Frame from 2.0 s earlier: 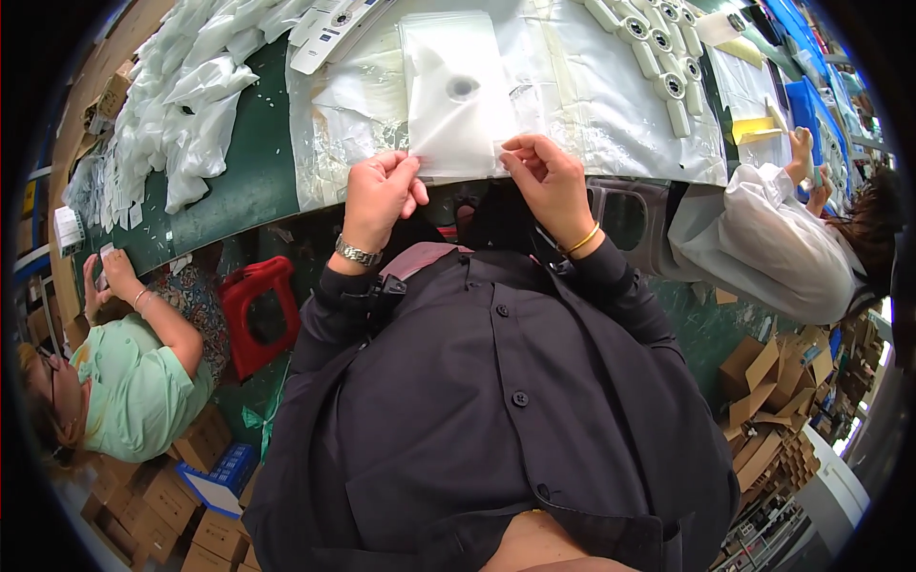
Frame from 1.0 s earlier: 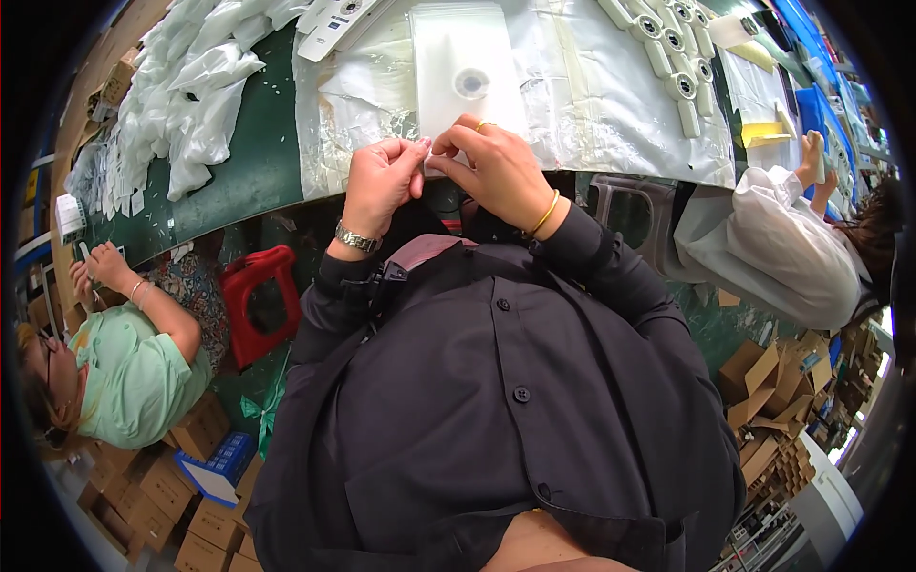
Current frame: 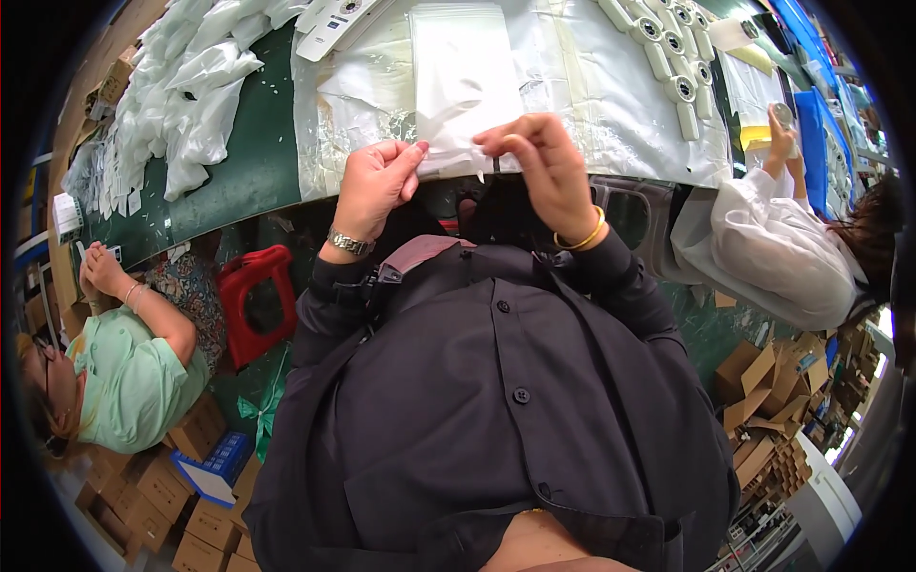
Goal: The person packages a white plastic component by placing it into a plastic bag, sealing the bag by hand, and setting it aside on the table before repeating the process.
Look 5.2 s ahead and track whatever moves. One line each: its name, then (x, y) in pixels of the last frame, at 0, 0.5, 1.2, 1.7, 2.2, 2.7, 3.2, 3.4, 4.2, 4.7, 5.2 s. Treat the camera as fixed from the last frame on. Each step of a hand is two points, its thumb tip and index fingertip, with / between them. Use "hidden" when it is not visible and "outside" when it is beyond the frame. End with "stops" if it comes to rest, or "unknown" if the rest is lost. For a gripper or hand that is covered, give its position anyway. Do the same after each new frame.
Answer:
frosted bag with white mini fan inside: (467, 92) (458, 105) (465, 100) (462, 94) (468, 92) (471, 86) (483, 76) (429, 91) (240, 113) (241, 120) (241, 120)
left hand: (423, 143)/(424, 162) (393, 155)/(393, 154) (429, 159)/(445, 144) (438, 105)/(428, 107) (443, 98)/(425, 106) (464, 93)/(440, 75) (531, 81)/(503, 46) (473, 82)/(447, 61) (244, 130)/(221, 126) (369, 88)/(357, 78) (442, 95)/(443, 84)
right hand: (500, 144)/(505, 140) (572, 153)/(575, 149) (500, 162)/(490, 145) (494, 103)/(502, 112) (503, 96)/(515, 110) (551, 97)/(556, 92) (599, 91)/(605, 82) (586, 99)/(590, 88) (546, 106)/(548, 95) (587, 92)/(592, 80) (659, 55)/(688, 62)

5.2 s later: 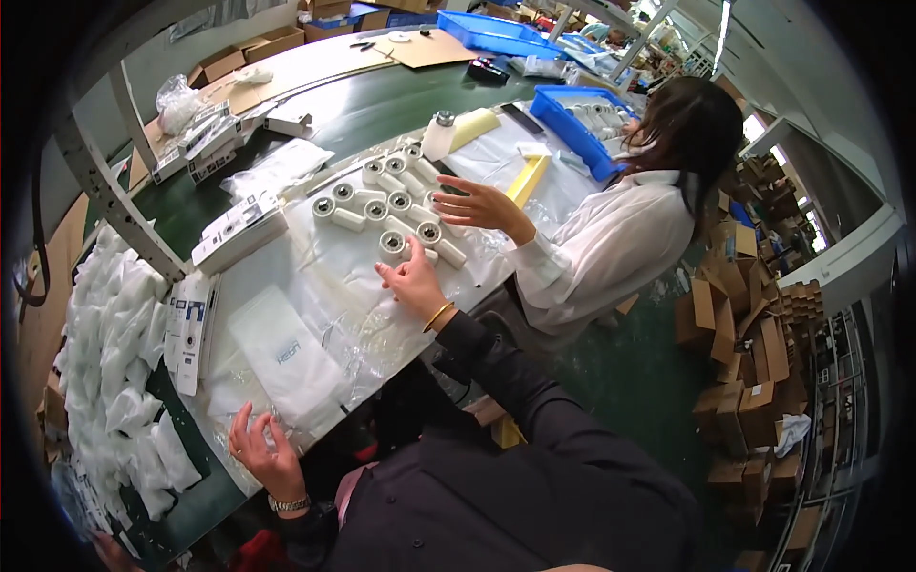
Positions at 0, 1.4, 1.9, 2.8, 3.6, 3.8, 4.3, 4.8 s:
white handheld mini fan: (404, 247) (334, 405) (334, 408) (341, 440) (319, 428) (318, 424) (311, 419) (291, 403)
frosted plastic bag: (288, 357) (288, 357) (287, 367) (290, 371) (291, 377) stops
left hand: (271, 424)/(266, 417) (310, 440)/(302, 429) (306, 429)/(301, 422) (296, 427)/(293, 421) (299, 437)/(289, 428) (299, 442)/(288, 439) (306, 444)/(309, 458) (305, 447)/(310, 453)
right hand: (378, 264)/(408, 236) (343, 438)/(332, 409) (345, 439)/(336, 409) (357, 471)/(338, 446) (327, 458)/(304, 418) (324, 455)/(306, 419) (319, 451)/(302, 419) (303, 428)/(282, 397)

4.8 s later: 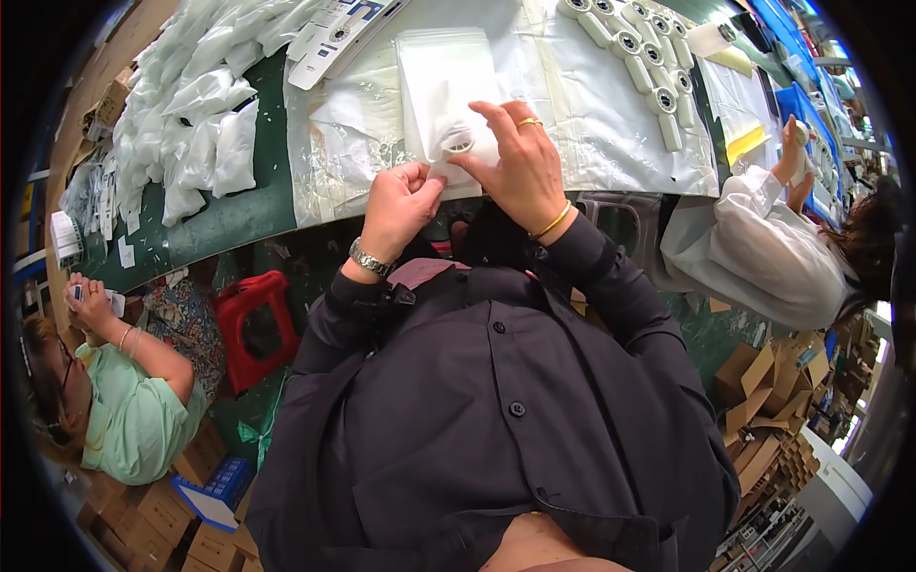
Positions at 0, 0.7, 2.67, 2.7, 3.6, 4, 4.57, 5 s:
white handheld mini fan: (454, 126) (462, 88) (524, 68) (519, 67) (459, 110) (457, 112) stops
frosted plastic bag: (452, 112) (460, 108) (527, 82) (521, 83) (456, 128) (455, 117) stops
left hand: (443, 178)/(443, 188) (433, 171)/(433, 186) (477, 124)/(466, 155) (469, 129)/(462, 155) (396, 189)/(425, 159) (417, 179)/(430, 165) (427, 127)/(413, 134) (429, 122)/(413, 133)
right hand: (464, 153)/(475, 102) (514, 171)/(518, 152) (632, 135)/(638, 136) (631, 143)/(636, 143) (503, 184)/(486, 166) (490, 177)/(481, 163) (482, 124)/(492, 129) (486, 121)/(495, 130)

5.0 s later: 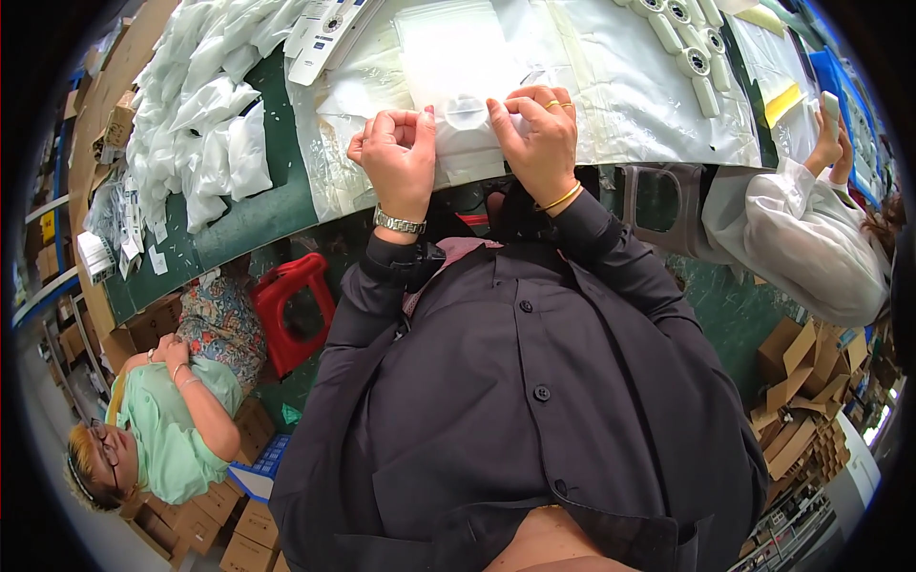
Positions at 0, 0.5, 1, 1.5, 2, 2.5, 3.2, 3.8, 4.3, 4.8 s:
white handheld mini fan: (462, 103) (455, 106) (445, 129) (405, 160) (211, 201) (169, 177) hidden hidden hidden hidden
frosted plastic bag: (462, 103) (455, 103) (446, 122) (404, 155) (210, 198) (169, 177) hidden hidden hidden hidden
white handheld mini fan: (701, 80) (701, 80) (701, 80) (701, 80) (701, 80) (701, 80) (701, 80) (682, 96) (684, 115) (561, 129)
left hand: (432, 112)/(418, 124) (421, 115)/(396, 105) (459, 135)/(418, 109) (429, 175)/(382, 143) (224, 206)/(207, 207) (182, 169)/(155, 191) (409, 135)/(390, 116) (383, 209)/(362, 204) (385, 211)/(367, 209) (390, 188)/(377, 183)
right hand: (492, 104)/(504, 113) (491, 110)/(501, 105) (496, 111)/(501, 97) (480, 149)/(484, 134) (473, 145)/(476, 132) (480, 140)/(480, 129) (616, 60)/(629, 41) (676, 89)/(673, 105) (650, 152)/(663, 130) (525, 195)/(528, 156)

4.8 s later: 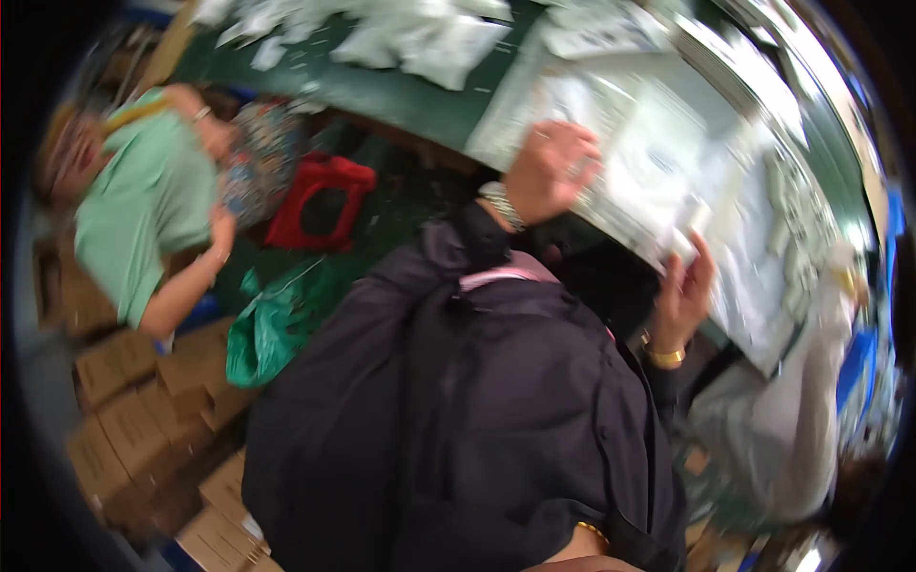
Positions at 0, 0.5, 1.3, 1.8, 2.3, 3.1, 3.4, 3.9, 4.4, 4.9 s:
white handheld mini fan: (684, 236) (674, 231) (652, 229) (654, 237) (654, 217) (659, 172) (676, 160) (676, 167) stops
frosted plastic bag: (651, 154) (651, 154) (651, 154) (660, 151) (658, 155) (651, 151) (653, 160) (653, 175) stops
left hand: (596, 169)/(595, 158) (629, 220)/(636, 201) (637, 187)/(635, 184) (660, 191)/(662, 187) (642, 194)/(648, 180) (622, 205)/(617, 214) (627, 197)/(621, 209) (628, 180)/(617, 197) (624, 197)/(612, 215) (617, 189)/(600, 208)
right hand: (675, 255)/(695, 234) (660, 250)/(686, 232) (639, 252)/(676, 231) (639, 266)/(677, 222) (639, 234)/(675, 196) (658, 193)/(685, 169) (678, 195)/(703, 172) (666, 243)/(671, 233) (631, 223)/(638, 216) (638, 221)/(643, 216)

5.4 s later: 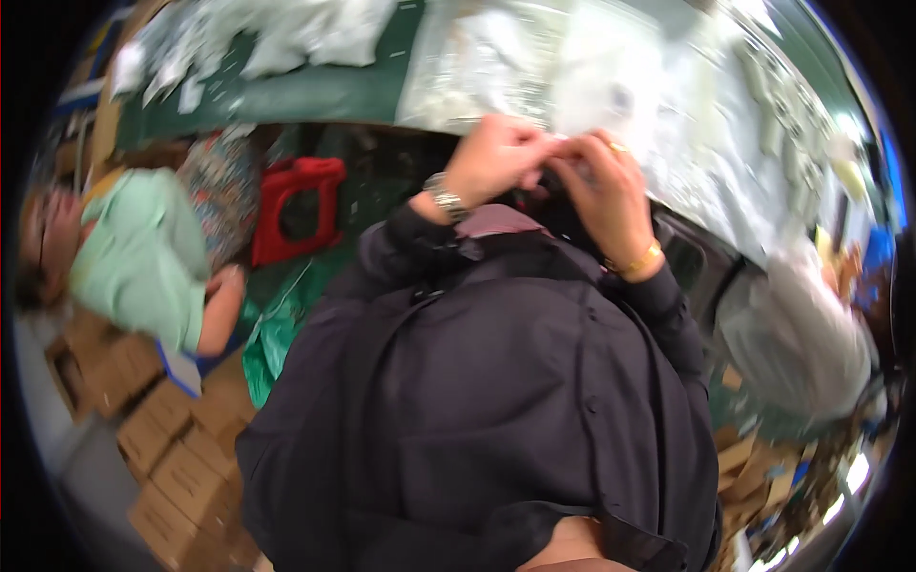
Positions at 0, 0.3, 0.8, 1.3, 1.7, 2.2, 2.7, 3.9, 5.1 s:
white handheld mini fan: (618, 94) (606, 104) (604, 108) (621, 85) (625, 90) (616, 94) (613, 87) (531, 44) hidden
frosted plastic bag: (607, 83) (591, 93) (592, 103) (608, 95) (618, 97) (621, 82) (615, 73) (533, 40) hidden
left hand: (563, 140)/(549, 167) (552, 161)/(541, 184) (537, 155)/(528, 176) (522, 109)/(536, 80) (555, 124)/(600, 113) (592, 90)/(587, 83) (585, 68)/(568, 71) (524, 39)/(510, 23) outside
right hand: (559, 162)/(566, 154) (550, 183)/(555, 175) (692, 205)/(690, 203) (667, 186)/(677, 166) (629, 168)/(622, 142) (640, 113)/(645, 127) (642, 97)/(650, 125) (672, 131)/(683, 127) (791, 159)/(800, 152)

